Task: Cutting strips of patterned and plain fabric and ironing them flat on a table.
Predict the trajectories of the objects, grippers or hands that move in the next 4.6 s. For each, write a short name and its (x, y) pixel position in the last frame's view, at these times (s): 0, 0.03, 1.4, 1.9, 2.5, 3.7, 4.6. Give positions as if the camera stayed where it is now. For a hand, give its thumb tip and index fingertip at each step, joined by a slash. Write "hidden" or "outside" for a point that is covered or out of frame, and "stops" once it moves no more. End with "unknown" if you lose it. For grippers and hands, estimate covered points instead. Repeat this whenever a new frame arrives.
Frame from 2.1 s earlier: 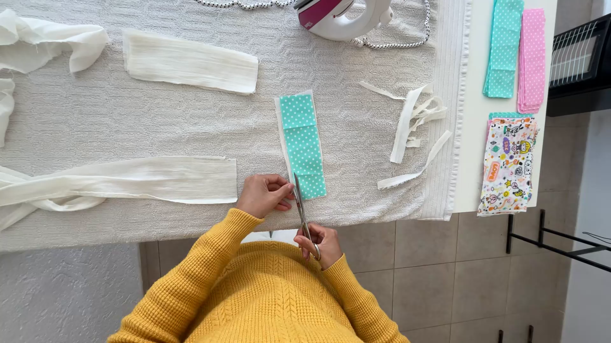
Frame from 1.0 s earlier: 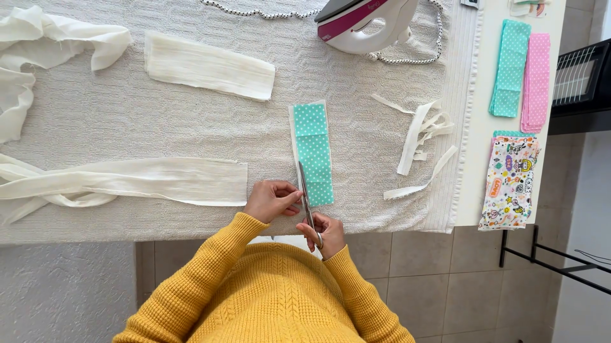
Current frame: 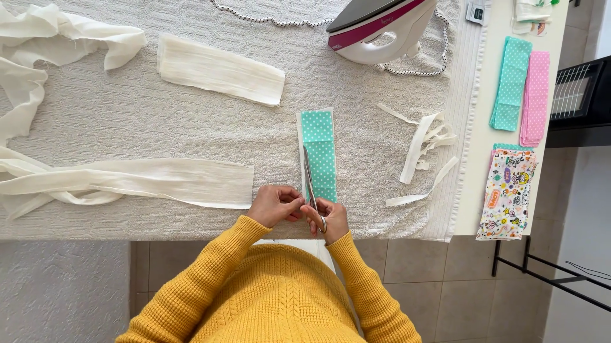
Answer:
metal scissors: (312, 191) (312, 191) (307, 172) (305, 162) (303, 155) (409, 199) (409, 199)
teal polka-dot fabric strip: (319, 158) (319, 158) (319, 158) (319, 158) (319, 158) (309, 165) (214, 79)
white fabric rectangle: (302, 156) (302, 156) (299, 142) (298, 143) (295, 139) (316, 144) (211, 55)
left hand: (302, 200)/(303, 202) (302, 200)/(303, 202) (300, 156)/(299, 156) (297, 158)/(296, 157) (295, 160)/(294, 160) (307, 132)/(301, 122) (232, 99)/(231, 69)
right hand: (303, 207)/(306, 214) (303, 206)/(306, 213) (296, 189)/(303, 198) (294, 177)/(301, 189) (291, 171)/(296, 177) (306, 169)/(323, 124) (262, 83)/(269, 64)

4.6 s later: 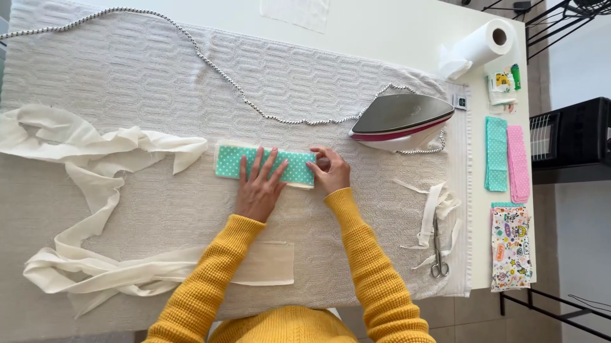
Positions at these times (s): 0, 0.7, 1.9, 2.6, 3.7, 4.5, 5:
teal polka-dot fabric strip: (265, 165) (263, 164) (334, 181) stops
white and magenta iron: (401, 122) (401, 122) (401, 122) (401, 122) (401, 122) (414, 120) (403, 237)
long white fabric strip: (115, 274) (115, 274) (154, 282) (203, 300) (236, 258) (244, 255) (240, 254)
white fabric rectangle: (265, 149) (263, 147) (270, 164) stops
left hand: (288, 183)/(286, 160) (282, 183)/(285, 162) (244, 273)/(238, 266) (117, 319)/(107, 314) (282, 238)/(288, 231) (375, 266)/(369, 246) (357, 260)/(358, 249)
right hand: (307, 164)/(312, 148) (309, 160)/(311, 154) (340, 262)/(345, 253) (424, 266)/(423, 257) (403, 246)/(417, 222) (412, 143)/(427, 119) (410, 244)/(405, 231)

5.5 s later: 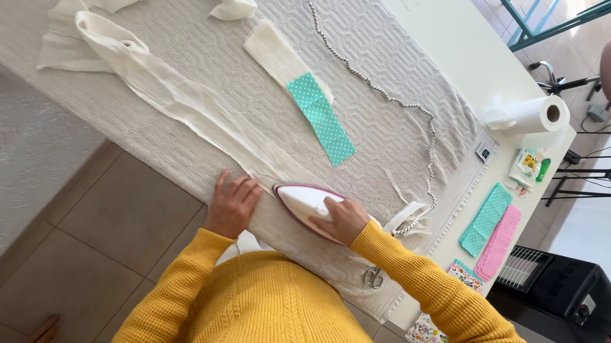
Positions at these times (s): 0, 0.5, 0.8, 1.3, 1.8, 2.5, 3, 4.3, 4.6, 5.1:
white and magenta iron: (317, 210) (305, 189) (298, 202) (275, 176) (247, 164) (247, 156) (234, 159) (302, 209) (402, 109) (416, 105)
long white fabric strip: (181, 103) (181, 97) (176, 94) (176, 91) (164, 85) (159, 81) (157, 81) (160, 88) (157, 96) (177, 118)
left hand: (259, 198)/(260, 189) (235, 174)/(247, 160) (235, 172)/(248, 161) (216, 163)/(225, 153) (190, 140)/(185, 122) (192, 119)/(173, 120) (184, 117)/(171, 116) (179, 118)/(153, 105) (306, 217)/(318, 190) (296, 139)/(289, 131)
right hand: (310, 220)/(331, 218) (299, 196)/(321, 196) (288, 216)/(311, 210) (267, 186)/(290, 184) (238, 173)/(266, 169) (238, 159)/(261, 162) (223, 168)/(252, 165) (298, 214)/(316, 206) (402, 135)/(413, 125) (413, 121)/(425, 110)

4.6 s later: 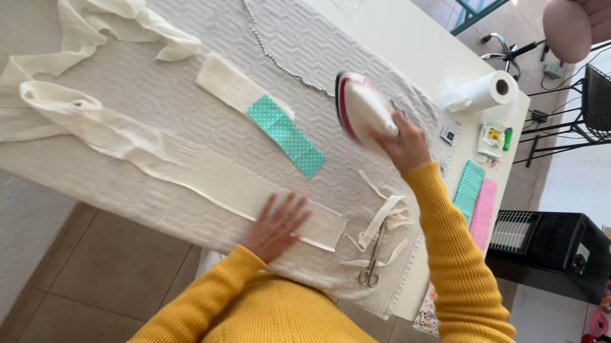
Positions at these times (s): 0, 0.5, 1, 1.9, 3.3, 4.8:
metal scissors: (372, 261) (372, 261) (372, 261) (372, 261) (372, 249) (239, 247)
teal polka-dot fabric strip: (286, 135) (286, 135) (288, 140) (310, 218) (305, 221) (300, 203)
white and magenta iron: (366, 111) (377, 103) (355, 98) stops
long white fabric strip: (134, 145) (157, 161) (157, 161) (157, 161) (157, 161) (130, 146)
left hand: (299, 228)/(305, 201) (275, 156)/(268, 150) (296, 149)/(289, 158) (284, 210)/(277, 187) (315, 244)/(322, 217) (237, 210)/(245, 205)
right hand: (371, 135)/(379, 123) (379, 118)/(388, 105) (370, 153)/(385, 145) (333, 234)/(344, 217) (364, 268)/(376, 270) (219, 260)/(223, 266)

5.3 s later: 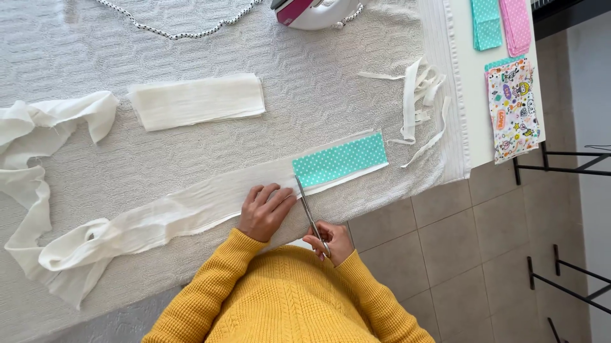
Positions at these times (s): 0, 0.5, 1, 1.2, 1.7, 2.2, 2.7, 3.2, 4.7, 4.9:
metal scissors: (310, 216) (308, 216) (305, 202) (303, 201) (300, 191) (330, 190) (391, 157) (394, 152) (381, 131) (384, 131)
teal polka-dot fabric strip: (339, 159) (339, 159) (339, 159) (339, 159) (339, 159) (339, 159) (332, 166) (337, 168) (332, 136) (330, 131)
long white fabric strip: (162, 218) (161, 222) (160, 224) (158, 224) (156, 227) (149, 227) (107, 248) (142, 233) stops
white fabric rectangle: hidden hidden hidden hidden hidden (340, 180) (333, 183) (337, 185) (319, 149) (316, 144)
left hand: (287, 205)/(292, 196) (291, 204)/(290, 197) (291, 206)/(290, 199) (291, 206)/(291, 199) (290, 205)/(268, 169) (274, 172)/(269, 159) (207, 179)/(214, 176) (305, 178)/(296, 166) (319, 157)/(302, 144) (335, 170)/(328, 160)
right hand: (302, 239)/(310, 241) (301, 238)/(309, 241) (296, 223)/(303, 226) (295, 222)/(304, 226) (293, 213)/(299, 216) (316, 214)/(322, 218) (368, 168)/(388, 167) (371, 165)/(385, 161) (369, 155)/(380, 148) (375, 158)/(385, 150)

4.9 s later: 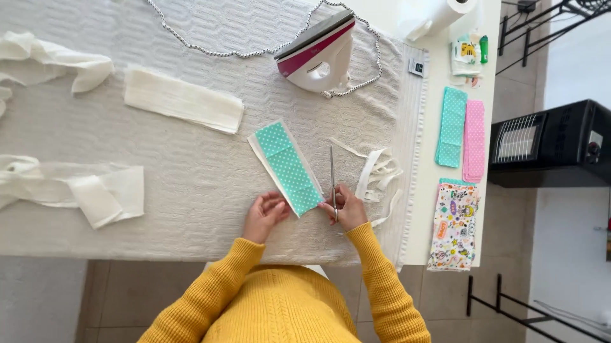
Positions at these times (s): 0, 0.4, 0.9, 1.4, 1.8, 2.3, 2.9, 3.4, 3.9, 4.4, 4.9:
metal scissors: (333, 183) (337, 182) (335, 183) (341, 193) (335, 249) (321, 237) (315, 232) (312, 226) (310, 219) (309, 220) (307, 211)
left hand: (281, 205)/(279, 194) (297, 205)/(297, 206) (301, 212)/(303, 212) (302, 214)/(303, 214) (301, 215)/(302, 217) (301, 215)/(303, 215) (299, 215)/(300, 216) (298, 216)/(300, 217) (299, 216)/(300, 216) (287, 189)/(288, 190) (290, 192)/(292, 193)
right hand: (319, 205)/(331, 202) (327, 203)/(336, 196) (327, 202)/(338, 194) (331, 214)/(345, 209) (341, 273)/(347, 270) (319, 258)/(326, 257) (313, 251)/(320, 253) (312, 245)/(318, 248) (308, 238)/(312, 240) (305, 240)/(313, 241) (304, 229)/(312, 232)

